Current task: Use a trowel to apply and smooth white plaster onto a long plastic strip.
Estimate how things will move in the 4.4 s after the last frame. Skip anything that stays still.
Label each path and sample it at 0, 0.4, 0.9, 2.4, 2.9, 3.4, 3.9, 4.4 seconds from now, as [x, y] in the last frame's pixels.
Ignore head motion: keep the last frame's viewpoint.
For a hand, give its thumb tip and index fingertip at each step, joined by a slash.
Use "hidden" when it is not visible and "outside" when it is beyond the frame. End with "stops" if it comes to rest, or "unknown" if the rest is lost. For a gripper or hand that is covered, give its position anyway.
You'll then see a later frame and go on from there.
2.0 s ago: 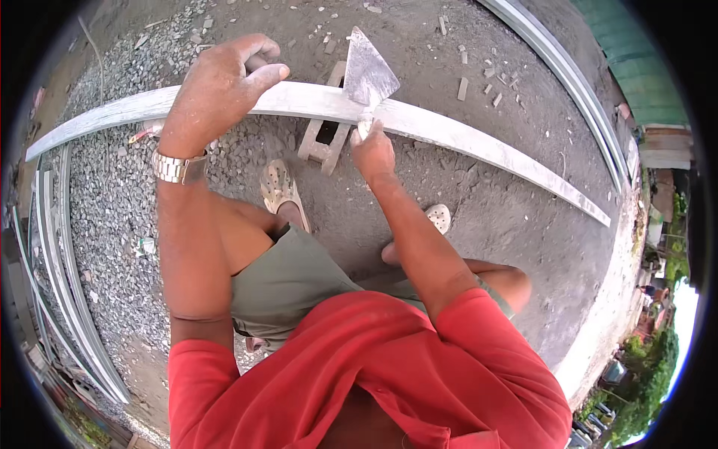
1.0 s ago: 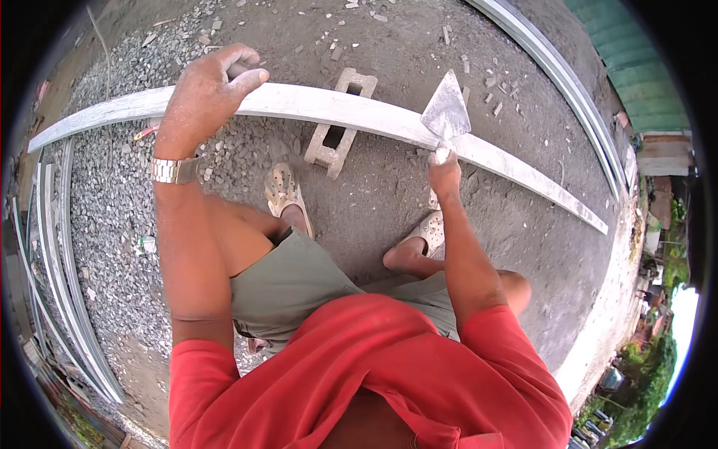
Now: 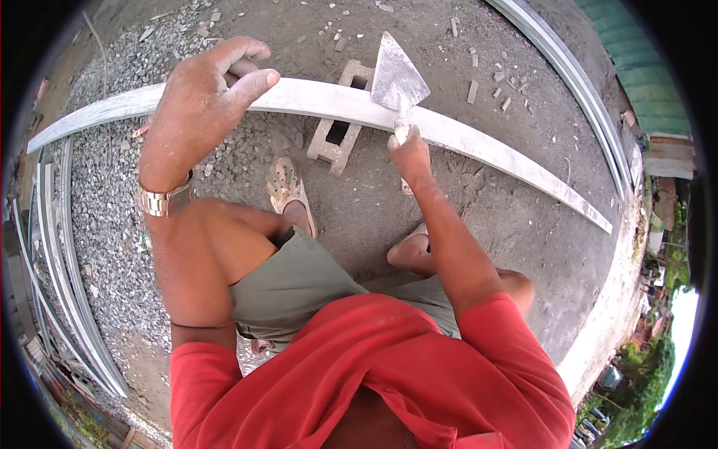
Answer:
pointed metal trowel with white handle: [398, 89] [403, 88] [339, 71] [458, 164] [415, 173] [397, 167] [452, 120] [411, 104]
left hand: [272, 77]/[264, 54] [270, 78]/[260, 62] [289, 77]/[279, 58] [401, 140]/[368, 112] [419, 182]/[379, 151] [378, 156]/[377, 159] [224, 16]/[214, 20] [262, 2]/[260, 6]
right hand: [395, 138]/[408, 133] [403, 136]/[417, 130] [350, 117]/[360, 109] [451, 205]/[449, 211] [414, 224]/[412, 205] [399, 214]/[392, 200] [444, 161]/[446, 169] [418, 153]/[425, 153]

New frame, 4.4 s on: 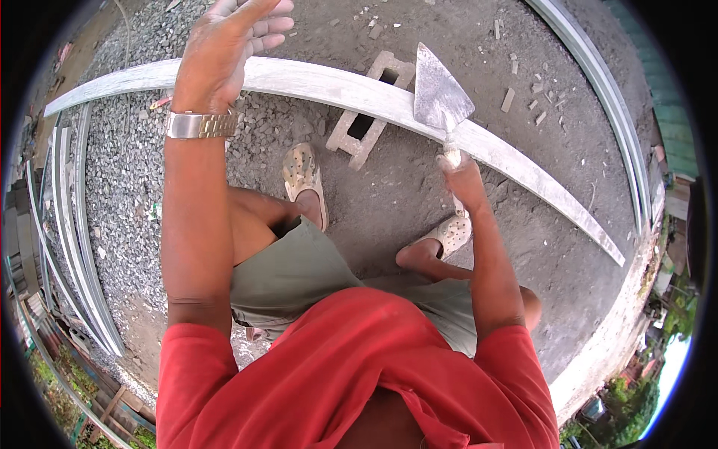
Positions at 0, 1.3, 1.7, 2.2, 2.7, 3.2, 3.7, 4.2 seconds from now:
pointed metal trowel with white handle: [442, 107] [301, 95] [418, 156] [467, 163] [530, 210] [480, 168] [460, 165] [465, 168]
left hand: outside outside [207, 5]/[214, 6] [195, 29]/[197, 23] [263, 21]/[259, 15] [270, 18]/[261, 6] [276, 18]/[264, 4] [288, 31]/[274, 11]
right hand: [443, 160]/[450, 160] [311, 143]/[330, 136] [412, 201]/[420, 205] [460, 207]/[459, 208] [522, 226]/[519, 224] [488, 217]/[489, 214] [455, 213]/[466, 204] [461, 214]/[472, 206]

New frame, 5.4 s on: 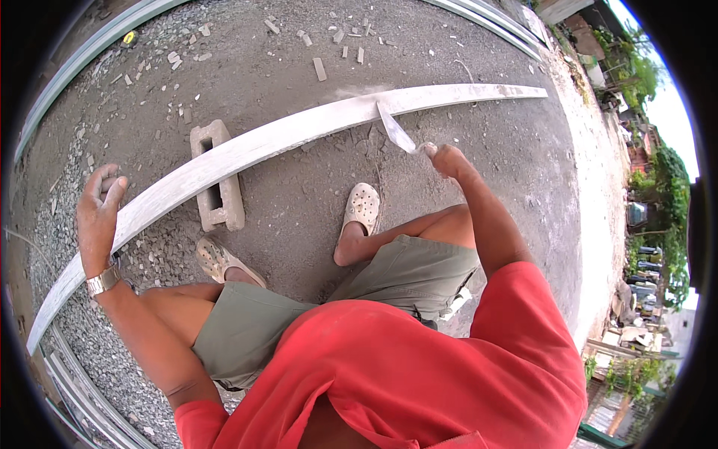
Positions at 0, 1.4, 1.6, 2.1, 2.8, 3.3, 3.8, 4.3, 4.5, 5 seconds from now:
pointed metal trowel with white handle: [399, 136] [354, 144] [453, 128] [437, 108] [404, 110] [422, 110] [438, 103] [439, 107] [381, 110] [414, 102]
left hand: [120, 179]/[111, 165] [121, 176]/[113, 165] [116, 181]/[109, 175] [129, 169]/[121, 156] [146, 144]/[138, 135] [168, 134]/[158, 124] [174, 136]/[165, 126] [180, 133]/[174, 122] [186, 124]/[179, 113] [174, 134]/[166, 124]
right hand: [419, 153]/[432, 166] [401, 152]/[414, 159] [464, 138]/[473, 153] [420, 130]/[421, 134] [399, 143]/[405, 145] [395, 139]/[399, 142] [412, 126]/[413, 129] [407, 129]/[407, 134] [377, 148]/[385, 147] [397, 139]/[401, 143]

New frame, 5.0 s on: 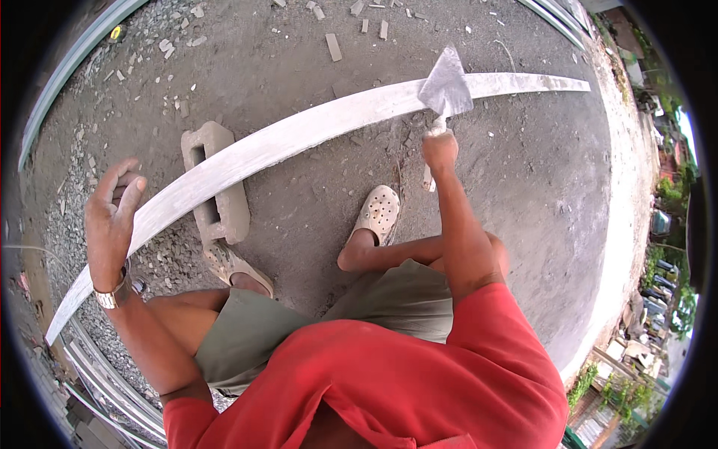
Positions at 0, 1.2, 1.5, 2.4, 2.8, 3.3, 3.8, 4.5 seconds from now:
pointed metal trowel with white handle: [445, 95] [351, 105] [379, 112] [474, 100] [472, 94] [477, 95] [466, 87] [447, 81]
left hand: [140, 185]/[132, 169] [110, 202]/[104, 185] [117, 197]/[109, 182] [117, 198]/[108, 186] [141, 184]/[133, 170] [158, 167]/[150, 154] [152, 172]/[143, 160] [138, 183]/[130, 169]
right hand: [422, 139]/[427, 142] [370, 157]/[381, 152] [369, 161]/[378, 157] [436, 124]/[440, 126] [446, 117]/[447, 124] [442, 116]/[442, 124] [428, 119]/[432, 124] [436, 120]/[439, 125]

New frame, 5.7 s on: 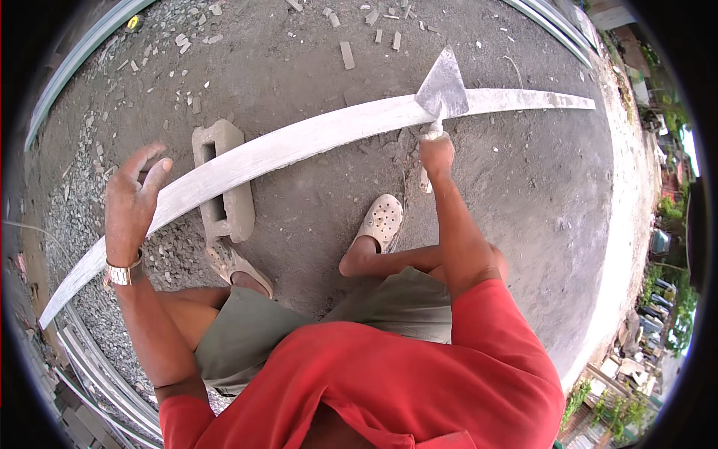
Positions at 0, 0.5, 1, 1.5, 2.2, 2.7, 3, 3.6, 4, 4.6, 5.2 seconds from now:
pointed metal trowel with white handle: [442, 97] [382, 101] [438, 99] [447, 99] [416, 101] [303, 123] [432, 105] [362, 103] [403, 106] [404, 109] [412, 98]
left hand: [166, 164]/[158, 149] [191, 146]/[183, 135] [176, 161]/[169, 150] [158, 173]/[151, 159] [150, 184]/[143, 171] [166, 163]/[160, 151] [138, 193]/[134, 180] [131, 202]/[125, 186] [120, 224]/[115, 209] [129, 206]/[122, 187] [137, 210]/[132, 189]
right hand: [428, 135]/[434, 137] [379, 152]/[387, 151] [411, 142]/[419, 143] [411, 136]/[418, 140] [405, 146]/[411, 148] [315, 179]/[326, 174] [398, 134]/[401, 139] [338, 153]/[348, 157] [371, 148]/[375, 149] [375, 152]/[378, 158] [403, 146]/[406, 146]

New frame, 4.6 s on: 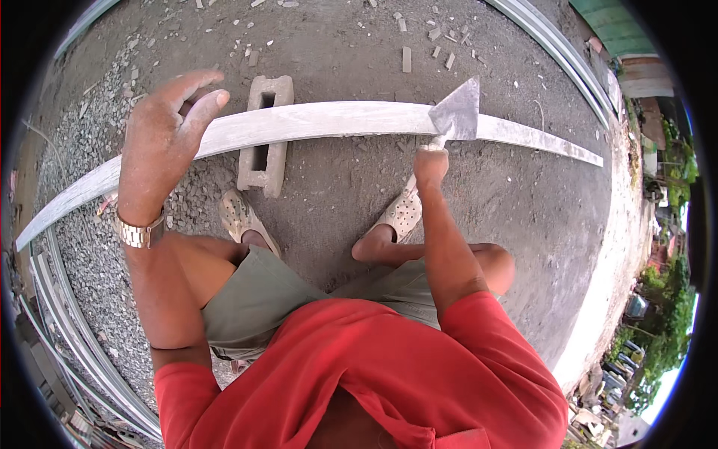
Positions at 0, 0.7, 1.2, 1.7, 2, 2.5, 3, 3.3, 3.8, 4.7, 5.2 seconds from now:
pointed metal trowel with white handle: [454, 120] [459, 113] [467, 125] [321, 97] [477, 134] [477, 127] [433, 109] [488, 132] [478, 130] [474, 165] [474, 165]
left hand: [227, 95]/[217, 77] [229, 104]/[221, 87] [219, 94]/[211, 76] [225, 95]/[217, 81] [161, 126]/[155, 113] [198, 112]/[189, 98] [218, 97]/[211, 80] [194, 108]/[188, 93] [172, 125]/[165, 111] [212, 138]/[205, 108] [477, 205]/[496, 187]
right hand: [419, 149]/[419, 156] [440, 152]/[443, 153] [456, 150]/[456, 153] [342, 137]/[349, 132] [459, 154]/[461, 158] [461, 150]/[469, 155] [422, 145]/[434, 146] [471, 141]/[467, 150] [455, 145]/[463, 152] [473, 186]/[470, 181] [486, 218]/[487, 192]

